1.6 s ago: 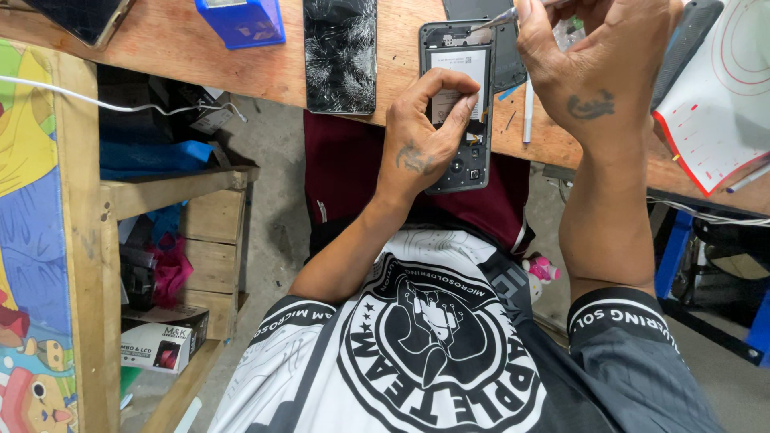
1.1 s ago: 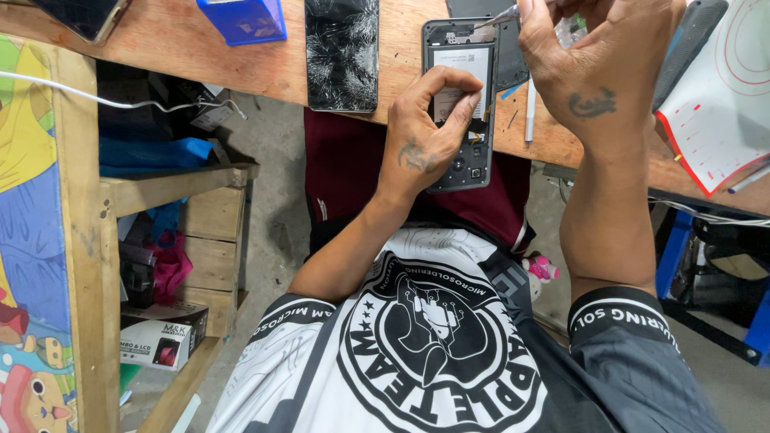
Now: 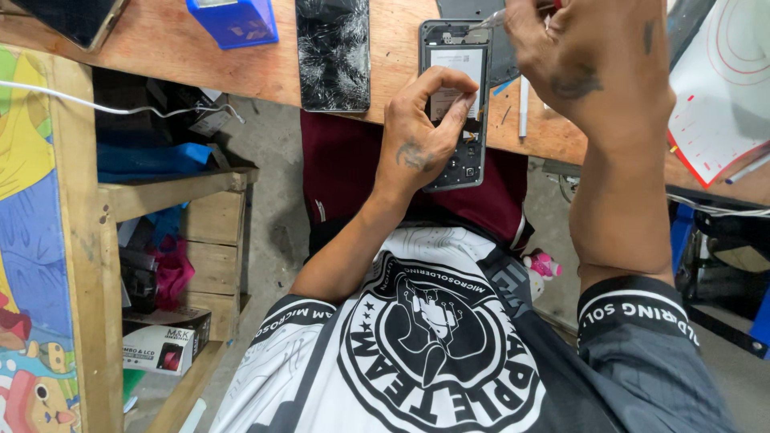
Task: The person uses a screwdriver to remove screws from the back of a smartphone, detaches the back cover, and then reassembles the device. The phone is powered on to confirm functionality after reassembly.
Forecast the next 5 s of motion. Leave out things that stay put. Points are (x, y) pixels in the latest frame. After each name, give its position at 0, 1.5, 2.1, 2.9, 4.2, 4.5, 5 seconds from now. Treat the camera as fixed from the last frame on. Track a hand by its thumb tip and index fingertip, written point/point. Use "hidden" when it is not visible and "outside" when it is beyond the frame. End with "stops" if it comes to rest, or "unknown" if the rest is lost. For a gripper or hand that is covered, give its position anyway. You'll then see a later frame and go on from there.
opened smartphone with exposed white battery: (454, 105) (438, 94) (451, 103) (455, 104) (450, 105) (448, 101) (443, 98)
silver precision screwdriver with red cap: (520, 11) (539, 10) (525, 3) (492, 7) (477, 11) (500, 11) (530, 11)
left hand: (467, 97)/(470, 88) (454, 79)/(452, 72) (467, 92)/(464, 86) (471, 95)/(470, 90) (464, 96)/(465, 88) (464, 90)/(461, 85) (458, 84)/(456, 80)
right hand: (537, 2)/(546, 19) (541, 6)/(544, 9) (529, 17)/(532, 16) (519, 4)/(535, 17) (494, 16)/(518, 28) (534, 10)/(540, 18) (565, 15)/(577, 33)

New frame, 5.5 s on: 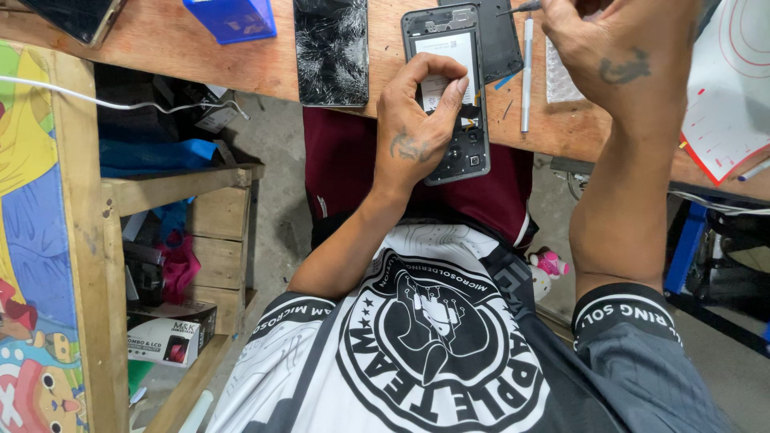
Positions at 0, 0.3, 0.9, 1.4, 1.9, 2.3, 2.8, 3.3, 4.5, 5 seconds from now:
opened smartphone with exposed white battery: (446, 94) (452, 98) (451, 97) (438, 90) (439, 90) (447, 95) (426, 86) (428, 86) stops
silver precision screwdriver with red cap: (541, 4) (550, 13) outside (516, 0) (531, 0) (546, 0) (533, 20) (539, 15) (539, 7) (537, 6)
left hand: (463, 79)/(462, 77) (468, 86)/(465, 80) (468, 83)/(467, 78) (453, 72)/(450, 68) (453, 73)/(451, 69) (463, 80)/(460, 74) (435, 69)/(430, 65) (440, 69)/(435, 64) (446, 72)/(445, 68) (447, 72)/(446, 68)
right hand: (571, 4)/(578, 16) (554, 25)/(566, 20) (574, 8)/(581, 10) (552, 2)/(567, 20) outside/(565, 11) (565, 6)/(573, 16) (530, 33)/(540, 27) (533, 17)/(537, 14) (536, 6)/(534, 10) (533, 4)/(532, 5)

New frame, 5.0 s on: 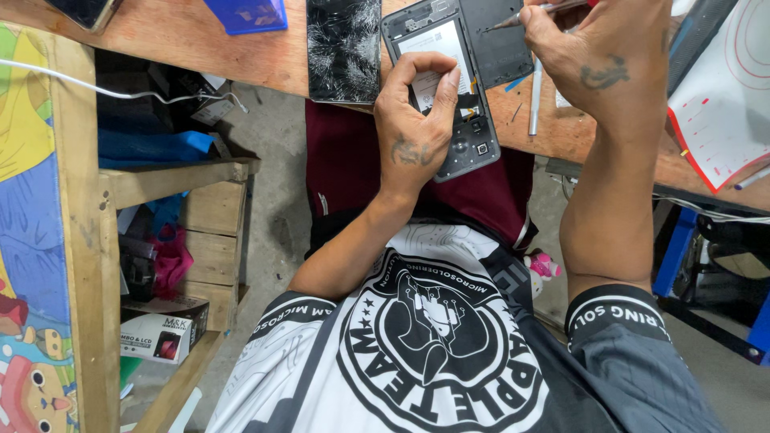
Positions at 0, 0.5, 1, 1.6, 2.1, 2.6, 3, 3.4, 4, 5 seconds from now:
opened smartphone with exposed white battery: (440, 88) (441, 87) (441, 88) (441, 88) (442, 88) (442, 87) (443, 88) (443, 87) (444, 89) (456, 94)
silver precision screwdriver with red cap: (547, 10) (534, 5) (540, 3) (536, 6) (550, 5) (543, 1) (592, 11) (567, 12) (531, 13) (474, 25)
left hand: (455, 72)/(453, 68) (455, 72)/(453, 67) (457, 72)/(455, 68) (456, 71)/(454, 67) (457, 71)/(455, 67) (457, 70)/(454, 65) (458, 72)/(456, 67) (458, 72)/(455, 65) (459, 72)/(457, 66) (470, 89)/(470, 76)
right hand: (544, 7)/(543, 8) (544, 5)/(547, 9) (565, 4)/(572, 12) (549, 5)/(549, 10) (562, 13)/(566, 16) (577, 5)/(586, 10) (628, 2)/(640, 12) (578, 9)/(596, 18) (528, 20)/(539, 22) (459, 27)/(460, 24)

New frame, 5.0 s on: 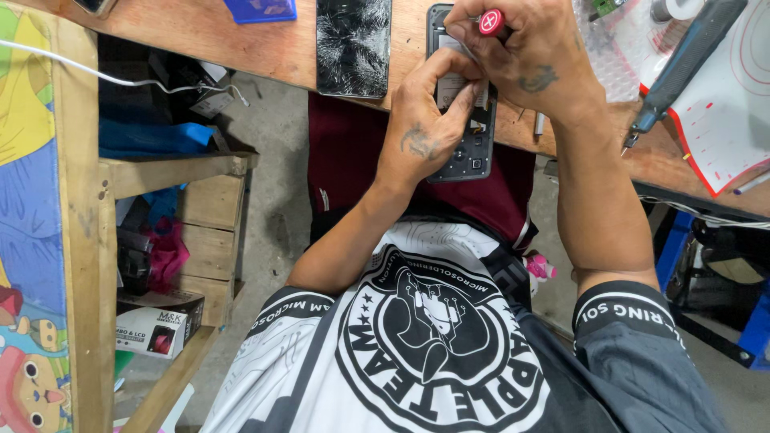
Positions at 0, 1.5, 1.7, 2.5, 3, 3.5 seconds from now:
silver precision screwdriver with red cap: (481, 24) (529, 33) (524, 31) (528, 25) (528, 21) (512, 18)
right hand: (466, 26)/(467, 22) (542, 28)/(568, 9) (536, 28)/(553, 15) (534, 21)/(549, 16) (528, 22)/(547, 7) (523, 13)/(546, 22)

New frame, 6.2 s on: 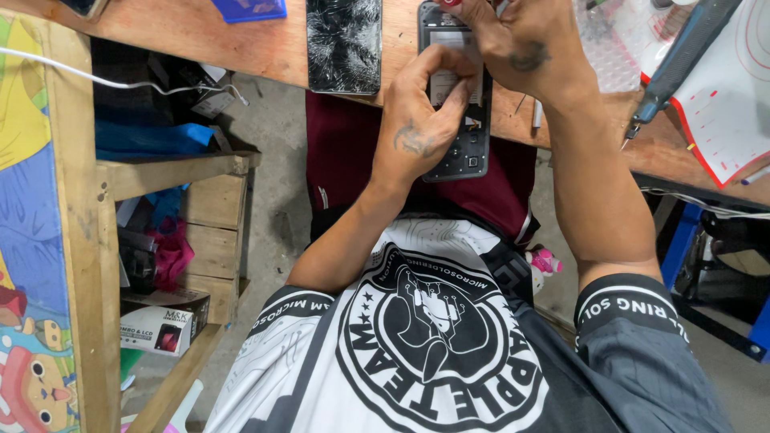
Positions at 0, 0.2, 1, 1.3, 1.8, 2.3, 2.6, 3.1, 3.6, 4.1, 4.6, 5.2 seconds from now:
silver precision screwdriver with red cap: (450, 5) (450, 6) (450, 12) (451, 12) (447, 24) (487, 28) (519, 32) (507, 26) (512, 25) (512, 21) (511, 20) (517, 16)
left hand: (468, 80)/(467, 66) (469, 83)/(472, 70) (475, 85)/(476, 73) (472, 87)/(473, 74) (471, 87)/(474, 78) stops

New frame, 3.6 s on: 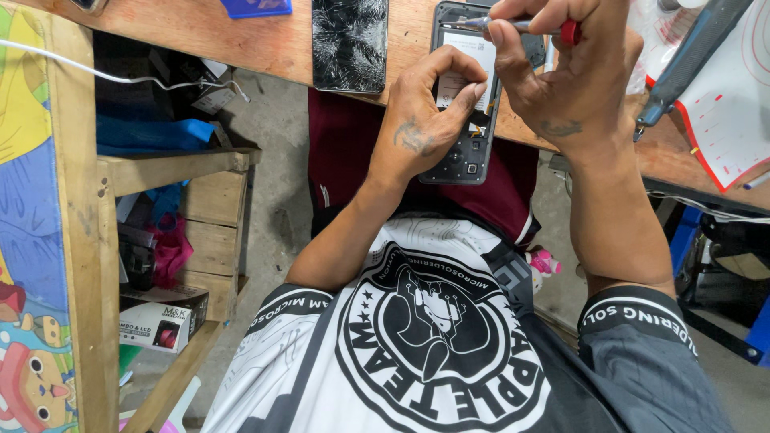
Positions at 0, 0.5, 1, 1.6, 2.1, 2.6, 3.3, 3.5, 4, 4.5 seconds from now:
silver precision screwdriver with red cap: (517, 26) (517, 23) (517, 21) (523, 18) (518, 18) (521, 14) (532, 10) (529, 12) (528, 11) hidden
right hand: (501, 25)/(544, 25) (505, 22)/(545, 23) (506, 21)/(545, 23) (511, 18)/(548, 22) (509, 20)/(541, 18) (506, 15)/(545, 2) (528, 17)/outside (526, 15)/outside (521, 13)/outside unknown

